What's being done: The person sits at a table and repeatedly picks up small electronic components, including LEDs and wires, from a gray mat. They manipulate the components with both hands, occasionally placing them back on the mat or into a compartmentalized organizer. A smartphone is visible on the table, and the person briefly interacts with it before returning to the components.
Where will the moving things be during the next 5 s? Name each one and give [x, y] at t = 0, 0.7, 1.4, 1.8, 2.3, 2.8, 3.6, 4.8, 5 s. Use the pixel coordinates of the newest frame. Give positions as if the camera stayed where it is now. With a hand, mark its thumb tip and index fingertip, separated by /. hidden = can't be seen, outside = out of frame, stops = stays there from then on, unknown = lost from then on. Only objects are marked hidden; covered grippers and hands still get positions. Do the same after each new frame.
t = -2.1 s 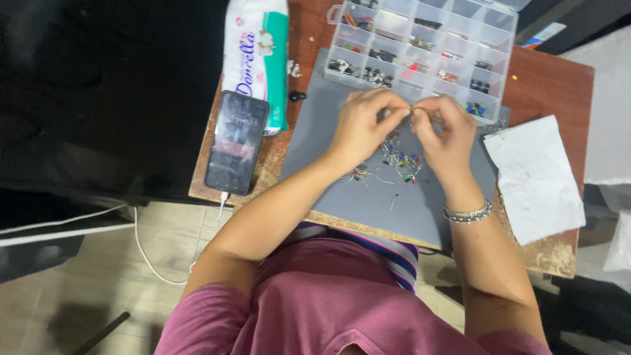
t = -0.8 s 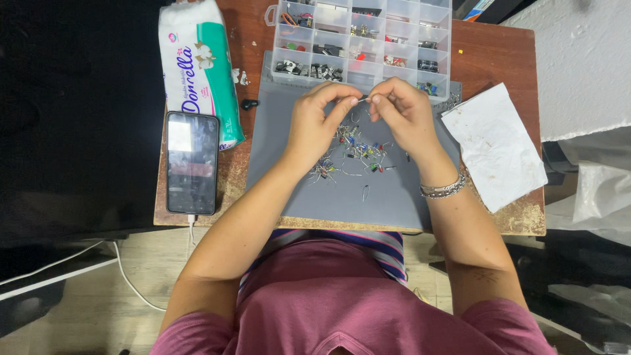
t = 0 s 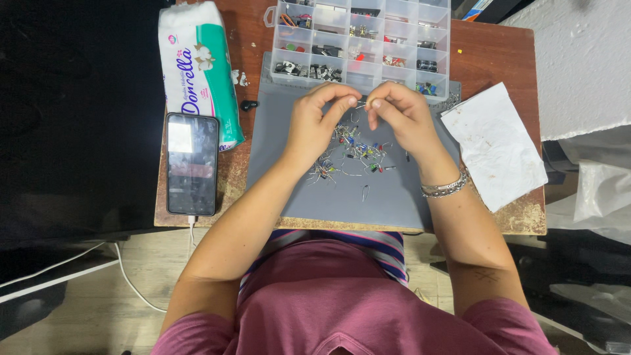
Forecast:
small LED with wire legs: [363, 104] [361, 101] [402, 72] hidden hidden hidden hidden hidden hidden
small LED with wire legs: hidden hidden hidden hidden hidden hidden [363, 99] [360, 106] [382, 80]
left hand: [356, 98]/[360, 96] [357, 105]/[356, 103] [343, 91]/[345, 93] [344, 93]/[347, 94] [341, 85]/[343, 84] [337, 85]/[341, 82] [362, 106]/[365, 95] [338, 85]/[343, 92] [340, 84]/[343, 89]
right hand: [374, 100]/[366, 107] [366, 100]/[361, 102] [404, 73]/[402, 72] [398, 76]/[396, 75] [350, 120]/[350, 124] [323, 125]/[328, 125] [359, 103]/[357, 98] [361, 106]/[361, 104] [385, 84]/[382, 81]

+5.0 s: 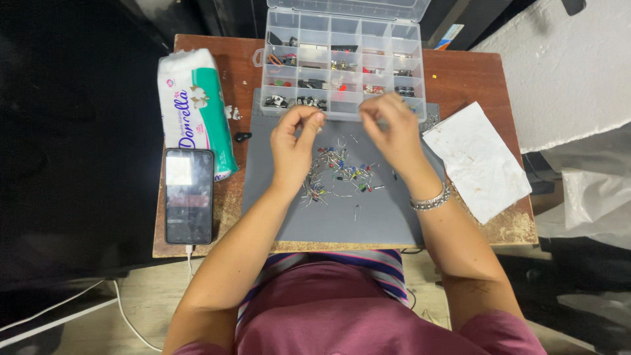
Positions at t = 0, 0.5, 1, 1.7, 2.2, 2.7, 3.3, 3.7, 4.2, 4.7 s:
small LED with wire legs: [361, 108] [382, 94] hidden hidden hidden hidden hidden hidden hidden hidden
left hand: [321, 114]/[324, 119] [321, 112]/[325, 118] [319, 113]/[323, 118] [358, 171]/[357, 168] [345, 136]/[347, 130] [342, 130]/[341, 125] [346, 139]/[342, 124] [336, 135]/[337, 125] stops
right hand: [364, 112]/[361, 109] [391, 97]/[381, 99] [387, 100]/[379, 94] [376, 102]/[368, 103] [357, 118]/[351, 120] [344, 133]/[345, 134] [344, 128]/[346, 129] [335, 141]/[338, 130] stops

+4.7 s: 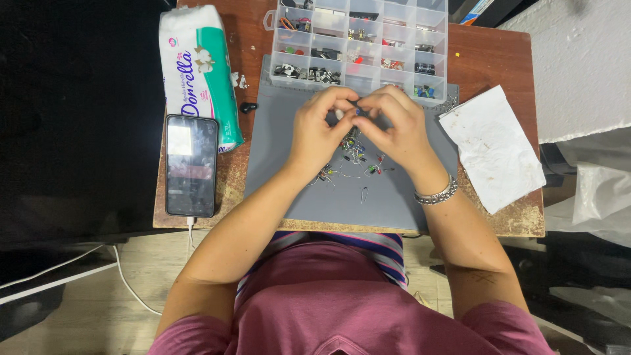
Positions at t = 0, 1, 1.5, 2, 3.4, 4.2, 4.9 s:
blue LED: [356, 108] [361, 104] [360, 103] [359, 107] [364, 106] [363, 103] [385, 86]
left hand: [355, 113]/[357, 100] [357, 108]/[357, 100] [355, 104]/[356, 99] [353, 103]/[356, 101] [357, 106]/[360, 106] [360, 107]/[361, 105] [340, 88]/[344, 88]
right hand: [355, 115]/[358, 105] [362, 105]/[361, 98] [361, 105]/[360, 98] [359, 108]/[360, 104] [368, 106]/[367, 102] [364, 105]/[364, 101] [390, 86]/[387, 83]

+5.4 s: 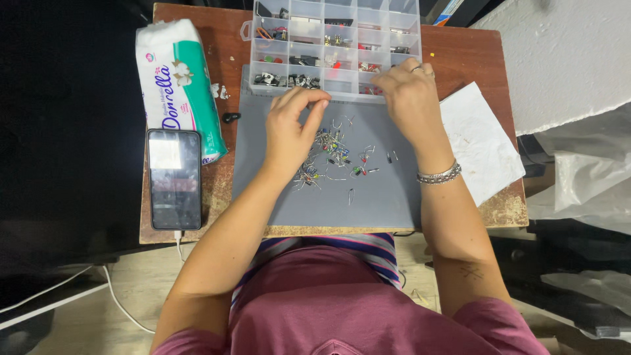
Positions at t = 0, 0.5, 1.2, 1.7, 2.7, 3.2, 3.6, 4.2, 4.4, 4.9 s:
tangled bunch of red and blue LEDs: [372, 91] [371, 90] [370, 89] [337, 119] [345, 125] [337, 117] [336, 117] [321, 122] [319, 121] [333, 114]
left hand: [322, 102]/[327, 103] [325, 102]/[330, 101] [328, 104]/[333, 103] [335, 122]/[340, 110] [339, 127]/[350, 111] [333, 119]/[334, 108] [332, 117]/[333, 111] [322, 116]/[323, 114] [322, 113]/[321, 110] [329, 114]/[330, 105]
right hand: [391, 83]/[373, 79] [370, 105]/[361, 90] [369, 91]/[368, 84] [338, 116]/[335, 112] [342, 125]/[345, 114] [342, 122]/[339, 110] [338, 120]/[337, 109] [326, 122]/[321, 116] [327, 120]/[321, 114] [339, 112]/[335, 103]

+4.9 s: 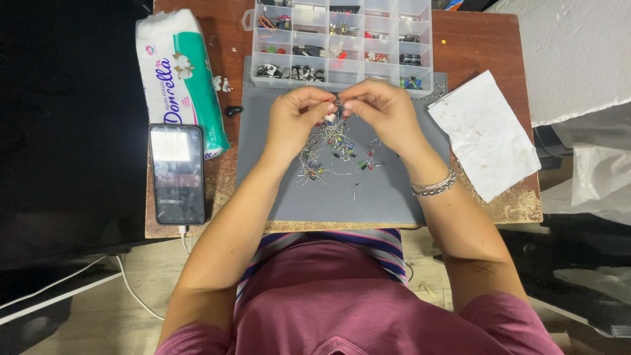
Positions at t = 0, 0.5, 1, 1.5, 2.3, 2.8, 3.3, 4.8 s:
tangled bunch of red and blue LEDs: [338, 106] [335, 106] [345, 107] [344, 106] [340, 106] [341, 111] [328, 114] [340, 120]
left hand: [334, 107]/[335, 97] [332, 106]/[335, 97] [341, 107]/[346, 99] [333, 100]/[333, 101] [332, 99]/[333, 99] [336, 105]/[338, 101] [319, 99]/[313, 106] [323, 105]/[330, 97]
right hand: [345, 105]/[341, 96] [339, 107]/[334, 97] [342, 111]/[345, 77] [346, 107]/[340, 82] [339, 115]/[333, 97] [343, 105]/[340, 101] [334, 117]/[321, 99] [358, 111]/[353, 108]

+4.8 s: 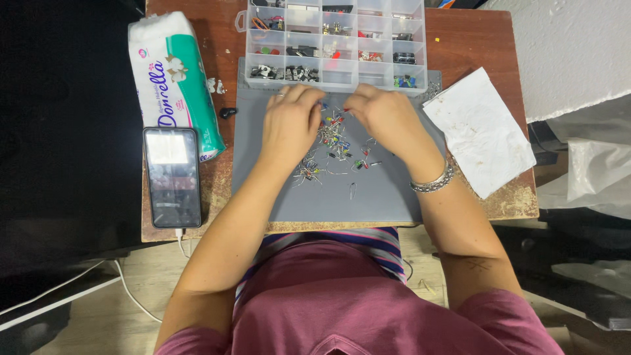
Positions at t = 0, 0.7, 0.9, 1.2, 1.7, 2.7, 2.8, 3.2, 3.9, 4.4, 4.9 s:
red LED: hidden hidden [336, 114] [337, 107] [348, 115] [338, 100] [338, 100] [340, 103] [332, 105] [331, 100] [325, 92]
left hand: [317, 106]/[325, 98] [320, 114]/[328, 110] [325, 116]/[336, 109] [326, 117]/[336, 112] [345, 123]/[346, 123] [338, 107]/[335, 95] [338, 108]/[335, 97] [339, 109]/[339, 96] [330, 103]/[330, 102] [327, 98]/[327, 101] [314, 89]/[316, 87]
right hand: [352, 111]/[347, 107] [348, 115]/[349, 112] [344, 110]/[342, 110] [345, 106]/[343, 102] [346, 112]/[344, 108] [345, 98]/[341, 94] [343, 102]/[340, 95] [343, 102]/[340, 98] [331, 111]/[332, 109] [335, 102]/[333, 103] [329, 114]/[324, 101]

